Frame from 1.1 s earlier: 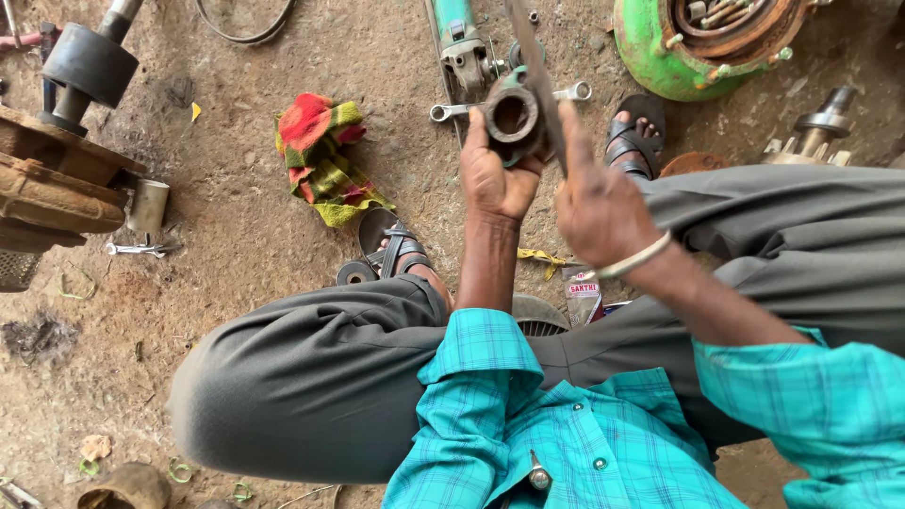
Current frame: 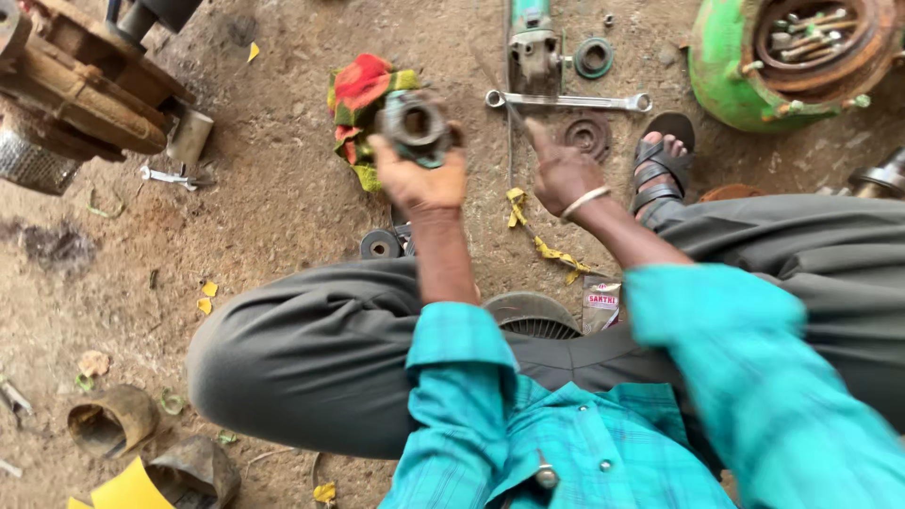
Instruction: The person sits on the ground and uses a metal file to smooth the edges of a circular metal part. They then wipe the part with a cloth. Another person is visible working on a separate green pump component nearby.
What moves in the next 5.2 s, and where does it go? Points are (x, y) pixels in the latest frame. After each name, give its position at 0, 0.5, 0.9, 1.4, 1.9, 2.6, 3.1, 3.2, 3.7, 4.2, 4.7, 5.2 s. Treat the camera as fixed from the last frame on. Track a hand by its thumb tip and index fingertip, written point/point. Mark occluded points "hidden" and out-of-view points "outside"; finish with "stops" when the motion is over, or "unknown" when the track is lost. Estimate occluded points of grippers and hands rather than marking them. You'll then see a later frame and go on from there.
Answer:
circular flanged metal part: (416, 126) (120, 182) (281, 68) (415, 24) (412, 42) (443, 9) (430, 32) (430, 31) (442, 41) (446, 47) (450, 53) (443, 37)
flat metal file: (506, 99) (506, 162) stops
yellow-green and red cloth: (363, 113) (363, 113) (365, 49) outside outside (430, 23) outside outside (449, 6) (424, 23) (498, 23) (465, 5)
left hand: (365, 137)/(395, 98) (16, 178)/(55, 129) (192, 40)/(254, 25) outside (373, 23)/outside (448, 21)/outside (404, 6)/outside (402, 7)/outside outside (462, 37)/(486, 23) outside outside
right hand: (552, 171)/(544, 118) (398, 196)/(406, 178) (407, 65)/(397, 66) (421, 55)/(441, 25) (425, 71)/(437, 51) (511, 9)/(481, 17) (492, 31)/(472, 42) (446, 58)/(440, 51) (459, 58)/(462, 62) (488, 33)/(466, 63) (562, 0)/(520, 11) (466, 60)/(465, 45)

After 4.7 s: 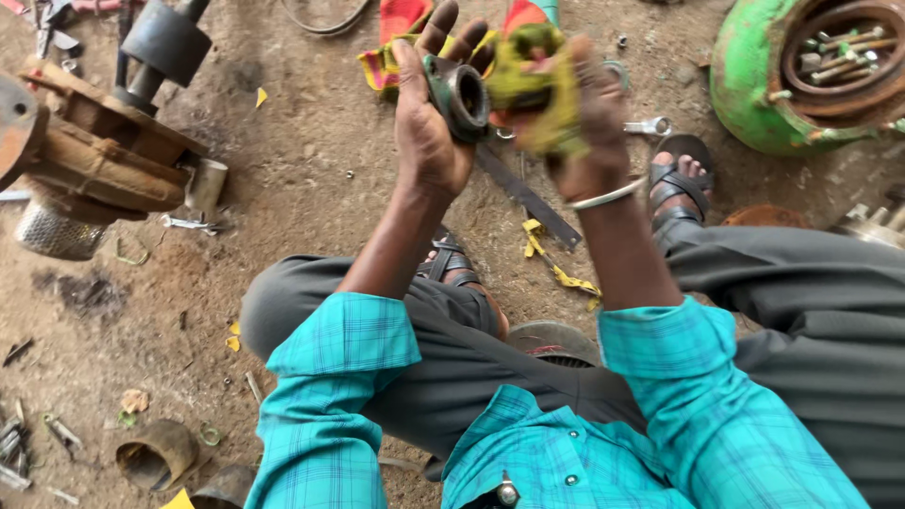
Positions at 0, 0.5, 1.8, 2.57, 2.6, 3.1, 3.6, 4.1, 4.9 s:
circular flanged metal part: (460, 98) (452, 87) (463, 119) (493, 99) (494, 98) (514, 85) (514, 78) (501, 77) (483, 76)
yellow-green and red cloth: (509, 73) (474, 55) (481, 73) (444, 58) (444, 58) (418, 60) (466, 60) (460, 58) (549, 66)
left hand: (397, 50)/(448, 10) (385, 57)/(420, 4) (399, 62)/(450, 30) (474, 80)/(485, 38) (486, 89)/(486, 38) (449, 50)/(468, 20) (472, 57)/(501, 26) (516, 87)/(531, 61) (406, 20)/outside
right hand: (576, 49)/(531, 56) (477, 109)/(475, 93) (533, 92)/(514, 84) (477, 97)/(485, 125) (479, 92)/(484, 118) (543, 75)/(505, 83) (518, 92)/(516, 78) (516, 99)/(517, 109) (637, 69)/(634, 36)

